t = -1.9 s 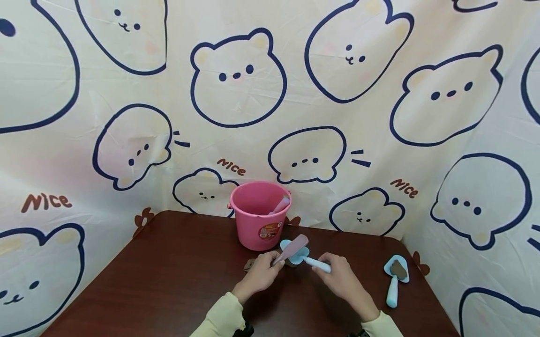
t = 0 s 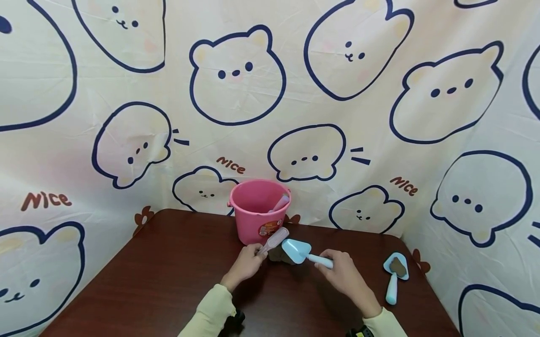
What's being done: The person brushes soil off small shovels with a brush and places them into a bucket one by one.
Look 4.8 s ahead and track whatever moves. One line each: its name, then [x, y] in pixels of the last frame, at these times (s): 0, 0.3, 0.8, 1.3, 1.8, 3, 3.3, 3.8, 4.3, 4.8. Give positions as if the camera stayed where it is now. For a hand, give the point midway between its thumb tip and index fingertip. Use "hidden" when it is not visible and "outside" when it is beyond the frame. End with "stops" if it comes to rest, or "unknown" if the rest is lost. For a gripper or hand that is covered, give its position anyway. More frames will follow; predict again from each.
pink brush: [275, 240] [281, 239] [296, 248] [296, 249] [287, 245] [277, 233] [280, 232] [288, 236] [296, 243] [296, 246]
light blue toy shovel: [305, 254] [305, 255] [306, 256] [306, 254] [308, 253] [314, 244] [313, 246] [305, 254] stops
left hand: [261, 254] [267, 253] [282, 263] [283, 263] [274, 258] [264, 249] [267, 249] [274, 253] [282, 260] [282, 262]

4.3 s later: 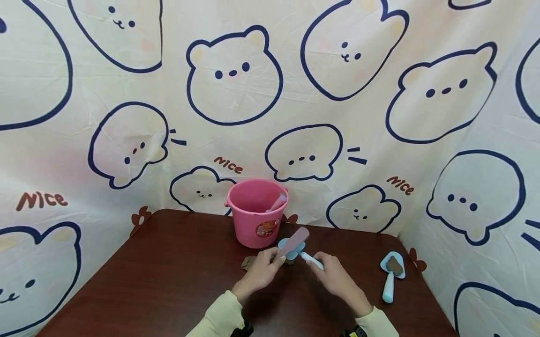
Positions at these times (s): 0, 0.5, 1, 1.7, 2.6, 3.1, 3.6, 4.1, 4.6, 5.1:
pink brush: [293, 242] [293, 245] [285, 243] [274, 238] [289, 241] [290, 244] [285, 242] [276, 239] [271, 239] [278, 236]
left hand: [279, 260] [279, 262] [273, 258] [262, 256] [276, 257] [276, 260] [272, 257] [263, 255] [258, 255] [264, 253]

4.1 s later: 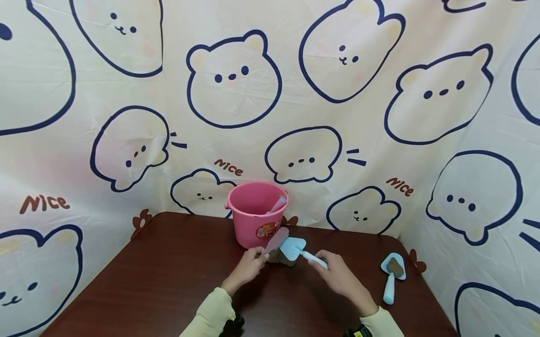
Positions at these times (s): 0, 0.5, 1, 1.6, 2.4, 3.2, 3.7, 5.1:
pink brush: [276, 241] [271, 241] [278, 238] [292, 246] [279, 242] [274, 240] [275, 242] [278, 248]
light blue toy shovel: [302, 252] [302, 250] [302, 253] [304, 253] [306, 251] [313, 235] [300, 212] [268, 204]
left hand: [263, 257] [258, 257] [264, 255] [279, 262] [267, 258] [261, 256] [262, 257] [265, 262]
right hand: [305, 262] [306, 261] [306, 263] [306, 263] [309, 261] [317, 248] [303, 224] [262, 200]

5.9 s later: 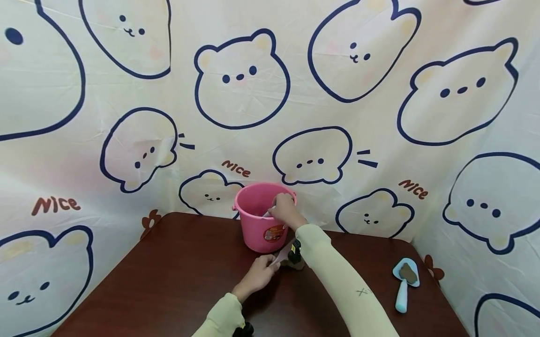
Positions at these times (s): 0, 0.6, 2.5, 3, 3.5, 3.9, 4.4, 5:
pink brush: [283, 256] [286, 252] [286, 250] [286, 250] [286, 248] [290, 245] [294, 246] [308, 255]
light blue toy shovel: [404, 282] [404, 282] hidden hidden [391, 263] [369, 258] [335, 254] [314, 262]
left hand: [274, 266] [274, 266] [272, 265] [272, 264] [271, 262] [276, 259] [281, 260] [292, 270]

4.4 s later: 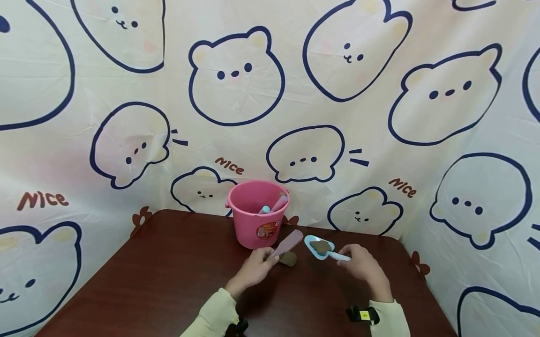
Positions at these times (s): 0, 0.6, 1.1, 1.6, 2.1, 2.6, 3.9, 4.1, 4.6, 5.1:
pink brush: [287, 243] [300, 251] [297, 252] [286, 245] [279, 239] [292, 245] [287, 245] [282, 243] [281, 241] [294, 246]
light blue toy shovel: [327, 251] [306, 258] [306, 259] [309, 256] [307, 256] stops
left hand: [274, 257] [285, 267] [283, 265] [272, 258] [266, 254] [279, 260] [273, 258] [269, 257] [268, 254] [280, 260]
right hand: [334, 261] [310, 265] [311, 264] [316, 263] [315, 263] [311, 264] stops

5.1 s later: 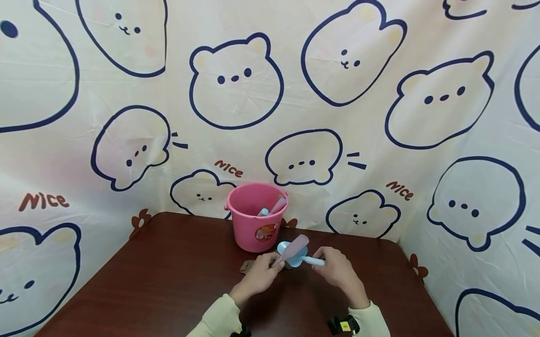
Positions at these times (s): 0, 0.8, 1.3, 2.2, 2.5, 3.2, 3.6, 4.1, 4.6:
pink brush: [293, 248] [294, 253] [285, 248] [274, 248] [276, 246] [282, 242] [287, 243] [293, 248] [285, 246]
light blue toy shovel: [302, 258] [303, 259] [305, 258] [309, 250] [315, 245] [311, 246] [306, 250] stops
left hand: [279, 262] [280, 266] [271, 261] [262, 263] [262, 261] [269, 257] [274, 259] [279, 263] [272, 263]
right hand: [309, 265] [309, 264] [312, 264] [316, 259] [319, 255] [314, 260] [307, 265] [302, 266] [306, 266]

